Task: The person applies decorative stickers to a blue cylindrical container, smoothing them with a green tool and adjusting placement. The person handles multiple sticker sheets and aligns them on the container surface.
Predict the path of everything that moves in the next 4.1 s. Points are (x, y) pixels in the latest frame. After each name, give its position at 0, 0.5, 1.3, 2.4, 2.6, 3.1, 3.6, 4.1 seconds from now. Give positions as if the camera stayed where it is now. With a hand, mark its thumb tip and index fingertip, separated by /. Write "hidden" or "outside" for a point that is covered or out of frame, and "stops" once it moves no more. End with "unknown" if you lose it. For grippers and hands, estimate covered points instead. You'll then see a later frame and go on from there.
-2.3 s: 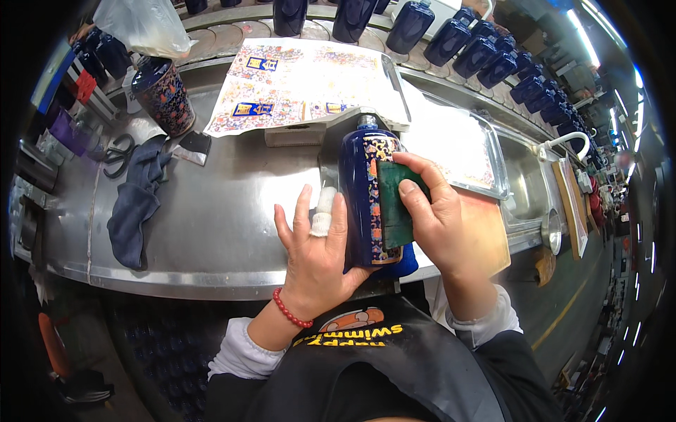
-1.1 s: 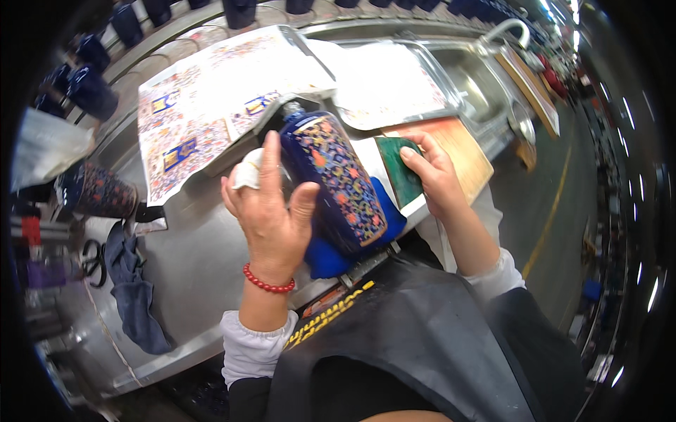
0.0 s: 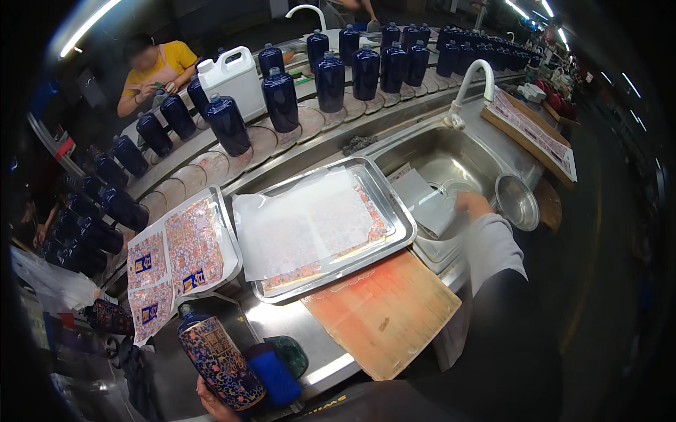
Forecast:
white translucent cover paper: (304, 224) (304, 224) (301, 227) (292, 183) (271, 154) (216, 146) (513, 271) (483, 328)
long three-panel decal sheet: (425, 200) (418, 204) (448, 196) (455, 161) (450, 142) (359, 266) (365, 275) (365, 275)
left hand: (195, 389)/(207, 368) (197, 388)/(208, 371) (235, 262)/(234, 247) (231, 160)/(229, 162) (195, 122)/(193, 122) (172, 87)/(173, 81) (504, 350)/(527, 346) (326, 307)/(329, 298)
right hand: (460, 211)/(457, 207) (455, 212)/(457, 210) (462, 170)/(459, 165) (479, 108)/(477, 102) (481, 85)/(480, 76) (414, 278)/(415, 260) (533, 315)/(514, 296) (502, 315)/(504, 309)

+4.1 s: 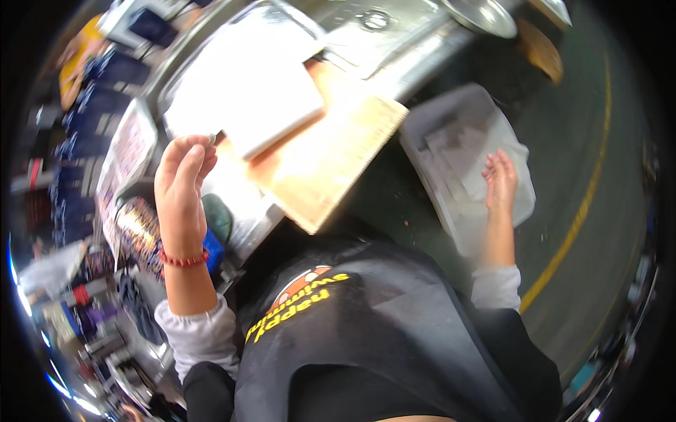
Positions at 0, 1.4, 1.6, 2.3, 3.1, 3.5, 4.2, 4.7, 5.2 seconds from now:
dark blue ceramic bottle: (140, 232) (140, 232) (140, 232) (140, 232) (140, 232) (140, 232) (165, 233) (158, 236) (167, 235)
green scraper: (217, 216) (217, 216) (217, 216) (217, 216) (217, 216) (217, 216) (220, 212) (198, 200) (155, 206)
long three-panel decal sheet: (269, 105) (254, 116) (255, 111) (269, 97) (252, 85) (248, 86) (226, 90) stops
left hand: (203, 148)/(212, 138) (226, 142)/(221, 126) (235, 151)/(236, 128) (217, 74)/(210, 72) (161, 31)/(155, 33) (110, 117)/(104, 96) (209, 274)/(150, 265) (183, 287)/(145, 237) (193, 293)/(146, 254)
right hand: (492, 159)/(494, 153) (311, 114)/(300, 102) (327, 125)/(309, 101) (389, 151)/(371, 121) (350, 143)/(326, 134) (388, 131)/(363, 127) (236, 210)/(210, 191) (204, 197)/(195, 182) (143, 178)/(147, 178)

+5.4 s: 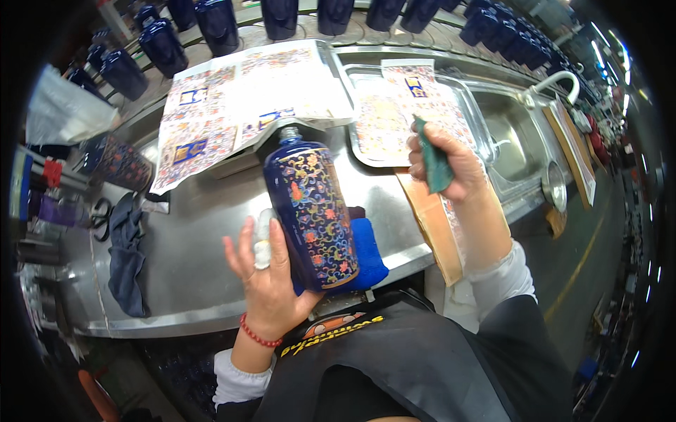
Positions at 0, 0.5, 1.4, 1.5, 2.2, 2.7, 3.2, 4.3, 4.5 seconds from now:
dark blue ceramic bottle: (312, 213) (297, 225) (284, 238) (285, 239) (291, 235) (290, 230) stops
green scraper: (434, 158) hidden hidden hidden hidden (512, 128) hidden hidden hidden
left hand: (331, 283)/(279, 223) (321, 279)/(274, 236) (265, 269)/(253, 233) (253, 264)/(258, 232) (254, 253)/(272, 221) (261, 261)/(259, 220) (275, 259)/(266, 218) (259, 250)/(268, 211) (260, 252)/(266, 214)
right hand: (426, 126)/(410, 121) (471, 94)/(462, 90) (409, 76)/(410, 58) (409, 77)/(413, 63) (454, 70)/(449, 66) (505, 108)/(497, 109) (417, 73)/(417, 59) (421, 71)/(425, 68) (421, 70)/(426, 67)

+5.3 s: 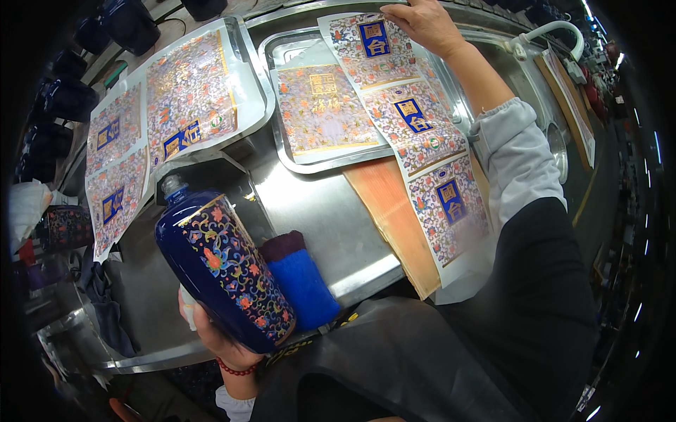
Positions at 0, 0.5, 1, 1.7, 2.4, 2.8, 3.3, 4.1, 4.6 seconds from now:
dark blue ceramic bottle: (225, 269) (223, 265) (222, 263) (213, 268) (241, 250) (241, 243) (228, 301) (242, 256) (242, 256)
floral decal with blue and gold label: (374, 41) (381, 40) (386, 37) (474, 106) (494, 76) (452, 55) outside (241, 267) (235, 264)
left hand: (218, 322)/(187, 268) (250, 319)/(184, 279) (261, 321)/(188, 286) (262, 326)/(178, 280) (291, 320)/(204, 281) (286, 311)/(200, 276) (277, 371)/(147, 287) (175, 245)/(179, 249) (154, 240)/(144, 221)
right hand: (388, 21)/(390, 14) (394, 15)/(395, 7) (411, 7)/(418, 2) (481, 101)/(490, 109) (507, 62)/(514, 65) (483, 22)/(509, 29) (386, 321)/(471, 312) (249, 191)/(265, 170) (259, 167)/(249, 149)

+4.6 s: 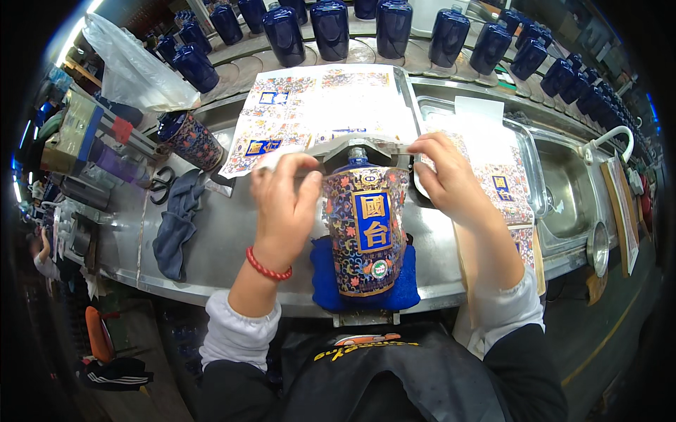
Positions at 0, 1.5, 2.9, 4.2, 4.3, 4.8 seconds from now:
floral decal with blue and gold label: (370, 225) (366, 221) (379, 216) (375, 217) (373, 214) (352, 222)
left hand: (321, 177)/(313, 163) (363, 287)/(341, 199) (383, 288)/(369, 241) (382, 291)/(362, 240) (381, 291)/(361, 238) (366, 228)/(345, 174)
right hand: (411, 172)/(408, 159) (387, 270)/(388, 191) (391, 242)/(372, 185) (378, 227)/(358, 175) (379, 226)/(360, 172) (387, 234)/(387, 171)

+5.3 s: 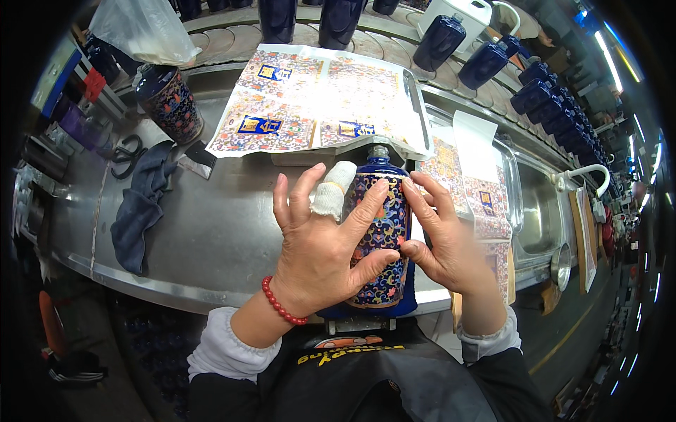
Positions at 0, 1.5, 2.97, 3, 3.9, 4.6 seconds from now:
floral decal with blue and gold label: (372, 232) (364, 234) (392, 233) stops
left hand: (397, 257)/(381, 188) (390, 257)/(361, 175) (384, 304)/(338, 214) (384, 305)/(337, 216) (358, 287)/(336, 223) (381, 300)/(336, 226)
right hand: (397, 247)/(403, 186) (400, 250)/(407, 186) (392, 268)/(397, 200) (391, 273)/(398, 201) (383, 299)/(397, 210) (380, 305)/(397, 212)

